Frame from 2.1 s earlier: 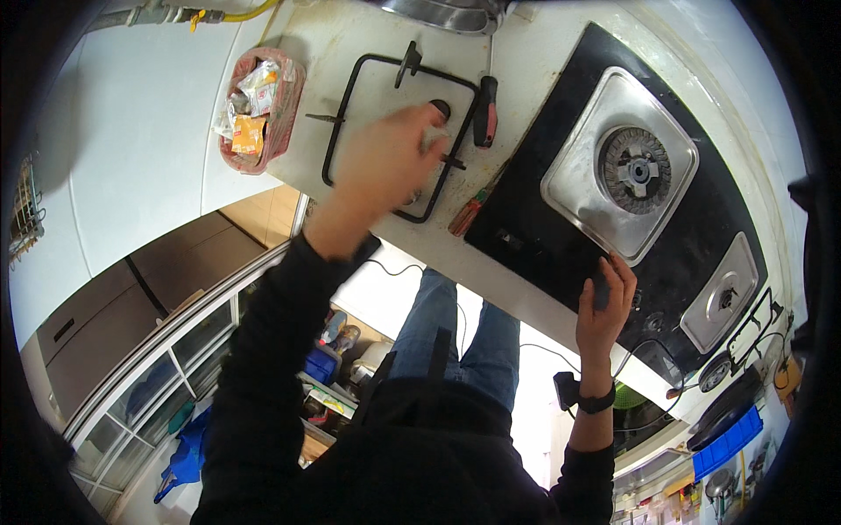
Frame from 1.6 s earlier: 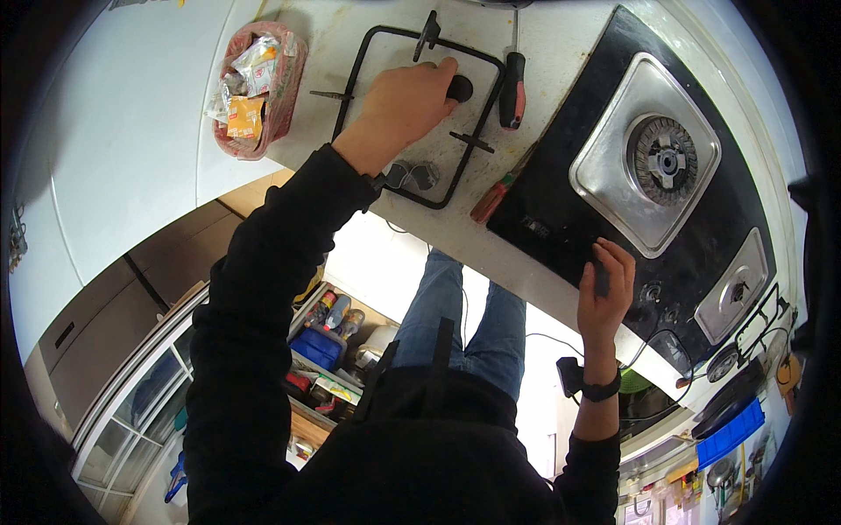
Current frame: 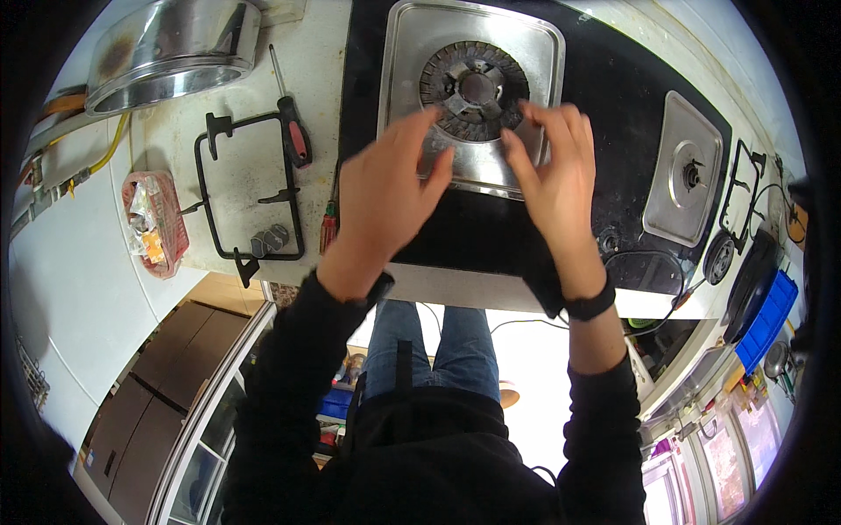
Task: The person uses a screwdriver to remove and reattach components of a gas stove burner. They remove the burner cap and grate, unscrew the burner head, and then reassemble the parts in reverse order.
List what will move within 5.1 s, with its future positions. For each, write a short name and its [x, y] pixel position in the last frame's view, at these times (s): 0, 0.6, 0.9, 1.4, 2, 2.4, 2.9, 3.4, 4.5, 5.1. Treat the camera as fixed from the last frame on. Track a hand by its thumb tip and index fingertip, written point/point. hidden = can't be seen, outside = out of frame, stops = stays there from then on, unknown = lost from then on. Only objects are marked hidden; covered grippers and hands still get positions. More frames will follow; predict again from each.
silver stove knob: [277, 236] [277, 236] [277, 236] [277, 236] [280, 282] [597, 362] [574, 329] [583, 258] [585, 279] [576, 241]
left hand: [445, 154]/[435, 114] [408, 237]/[404, 207] [401, 258]/[395, 228] [265, 278]/[250, 264] [260, 309]/[255, 295] [345, 315]/[350, 301] [454, 366]/[462, 354] [441, 365]/[446, 353] [415, 353]/[419, 341] [412, 349]/[417, 336]
right hand: [510, 139]/[523, 114] [483, 105]/[499, 80] [491, 106]/[508, 76] [339, 259]/[323, 239] [288, 299]/[300, 277] [617, 360]/[591, 350] [561, 334]/[581, 318] [575, 263]/[592, 238] [596, 278]/[592, 250] [564, 242]/[586, 219]

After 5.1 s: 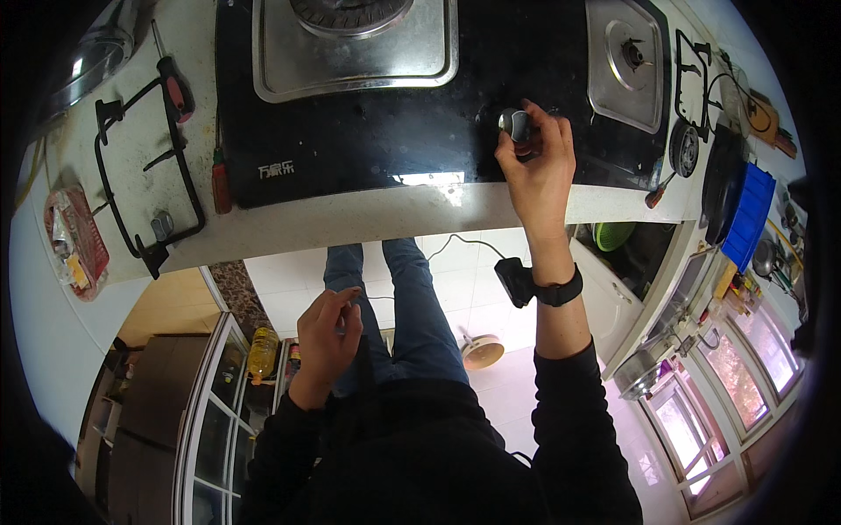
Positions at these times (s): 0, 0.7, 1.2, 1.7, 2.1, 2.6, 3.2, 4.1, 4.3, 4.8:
silver stove knob: [515, 125] [510, 122] [509, 122] [543, 157] [589, 178] [581, 167] stops
silver stove knob: [162, 224] [162, 224] [162, 224] [162, 224] [162, 224] [162, 224] [164, 208] [432, 167] [473, 154] [507, 121]
left hand: [355, 309]/[356, 292] [360, 306]/[362, 289] [360, 304]/[362, 287] [356, 303]/[359, 287] [353, 304]/[355, 289] [200, 260]/[186, 249] [171, 217]/[153, 215] [380, 245]/[364, 246] [381, 279]/[374, 266] [385, 283]/[381, 270]
right hand: [503, 136]/[522, 104] [493, 136]/[515, 107] [497, 135]/[517, 108] [556, 173]/[532, 130] [581, 182]/[596, 168] [572, 194]/[589, 178] [513, 218]/[517, 202] [426, 195]/[449, 150] [464, 172]/[485, 136] [503, 138]/[514, 101]

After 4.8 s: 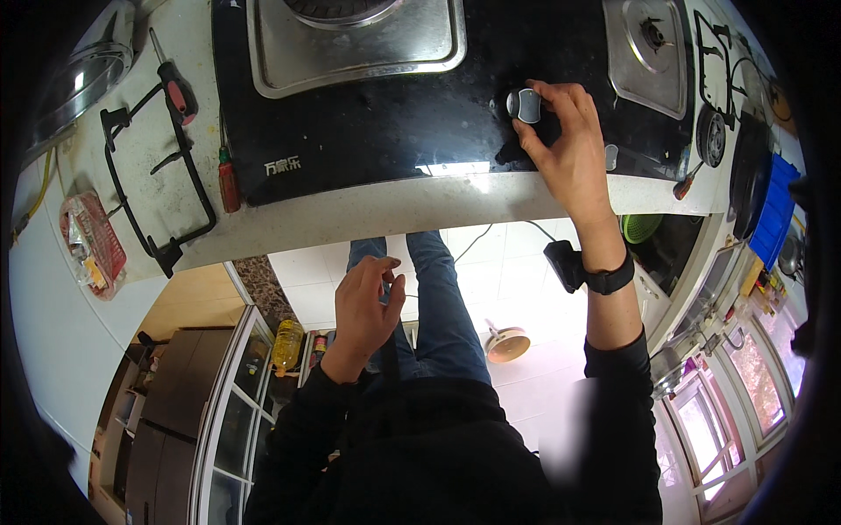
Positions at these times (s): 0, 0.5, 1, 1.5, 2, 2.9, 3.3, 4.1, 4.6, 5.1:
left hand: [401, 278]/[397, 265] [398, 280]/[395, 265] [377, 289]/[371, 277] [354, 308]/[344, 296] [339, 330]/[327, 319] [298, 349]/[286, 339] [282, 362]/[268, 353] [43, 229]/[49, 217] [44, 181]/[43, 187] [131, 273]/[145, 264]
right hand: [520, 124]/[529, 85] [524, 123]/[532, 82] [534, 125]/[537, 85] [535, 119]/[536, 85] [541, 118]/[557, 123] [520, 97]/[527, 87] [519, 86]/[532, 85] [558, 143]/[564, 142] [519, 246]/[524, 244] [543, 130]/[559, 140]

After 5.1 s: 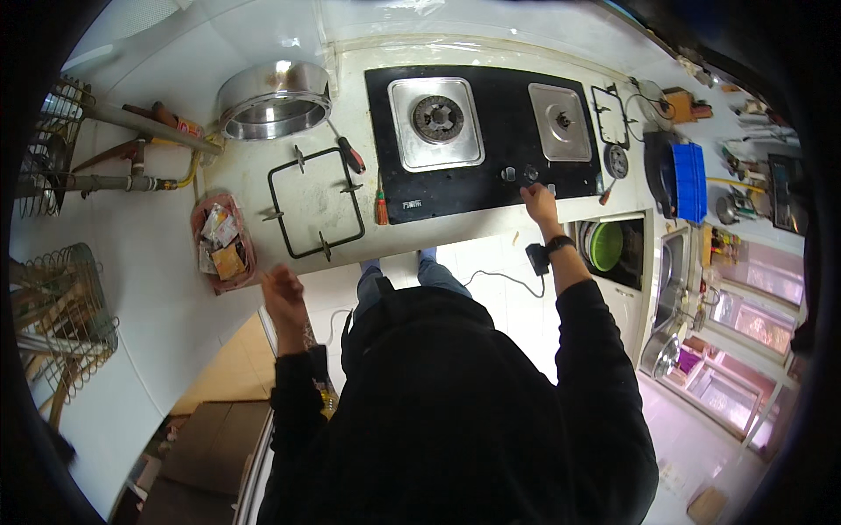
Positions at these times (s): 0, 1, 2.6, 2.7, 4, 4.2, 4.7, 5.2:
left hand: [259, 274]/[280, 267] [339, 319]/[349, 309] [335, 323]/[346, 314] [336, 323]/[347, 315] [333, 333]/[343, 331] [311, 309]/[316, 309] [291, 261]/[292, 265] [297, 274]/[299, 279]
right hand: [519, 188]/[527, 193] [502, 175]/[503, 175] [505, 180]/[507, 167] [505, 180]/[507, 167] [492, 206]/[497, 210] [460, 234]/[464, 233] [331, 261]/[352, 255] [329, 254]/[345, 255]

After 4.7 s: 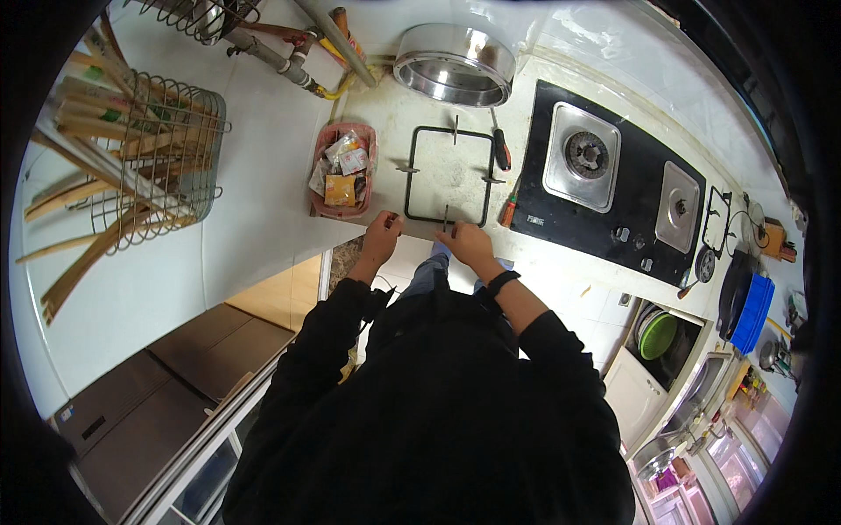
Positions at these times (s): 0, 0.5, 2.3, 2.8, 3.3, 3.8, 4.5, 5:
black square burner grate: [451, 176] [451, 176] [583, 155] stops
left hand: [400, 218]/[397, 222] [398, 233]/[396, 237] [411, 290]/[412, 293] [414, 274]/[411, 274] [471, 246]/[467, 245] [547, 298]/[537, 296] [638, 309]/[631, 306] [642, 325]/[635, 317]
right hand: [438, 235]/[457, 239] [437, 228]/[450, 236] [566, 194]/[571, 204] [574, 227]/[579, 236] [562, 363]/[560, 365] [578, 377]/[576, 377] [651, 337]/[652, 335] [668, 309]/[671, 304]

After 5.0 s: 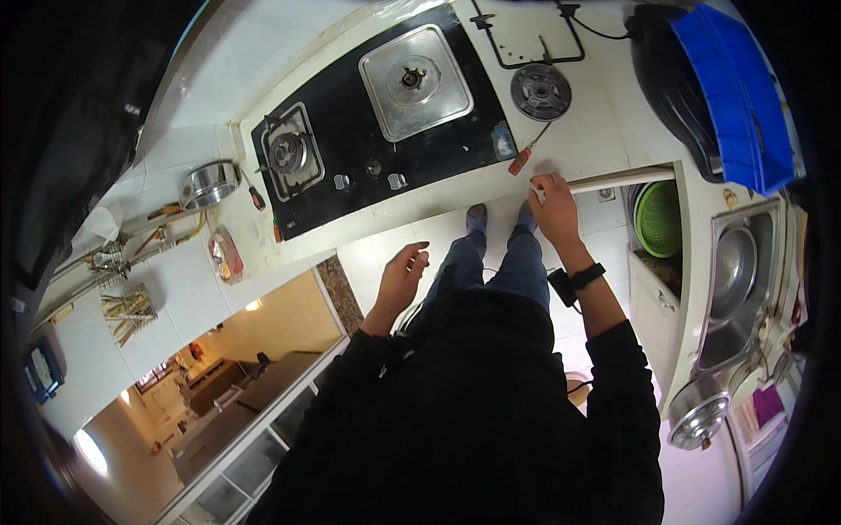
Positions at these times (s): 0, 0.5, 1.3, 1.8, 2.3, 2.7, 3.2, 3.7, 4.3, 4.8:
small orange-handled screwdriver: [524, 156] [524, 156] [524, 156] [520, 149] [526, 177] [514, 117] [536, 151] [528, 134] stops
black and red screwdriver: [255, 197] [255, 197] [255, 197] [255, 197] [255, 197] [255, 197] [255, 197] [255, 197] [261, 193] [257, 237]
left hand: [424, 255]/[427, 246] [466, 260]/[469, 255] [451, 195]/[461, 195] [447, 176]/[454, 183] [450, 176]/[459, 173] [438, 163]/[444, 156] [451, 179]/[455, 173] [386, 220]/[389, 212] [265, 189]/[265, 202] [254, 234]/[260, 247]
right hand: [531, 195]/[535, 184] [533, 126]/[533, 114] [481, 125]/[473, 117] [517, 177]/[500, 157] [540, 181]/[523, 161] [534, 114]/[533, 105] [551, 166]/[540, 143] [552, 159]/[552, 145] [442, 239]/[435, 234] [397, 262]/[384, 255]

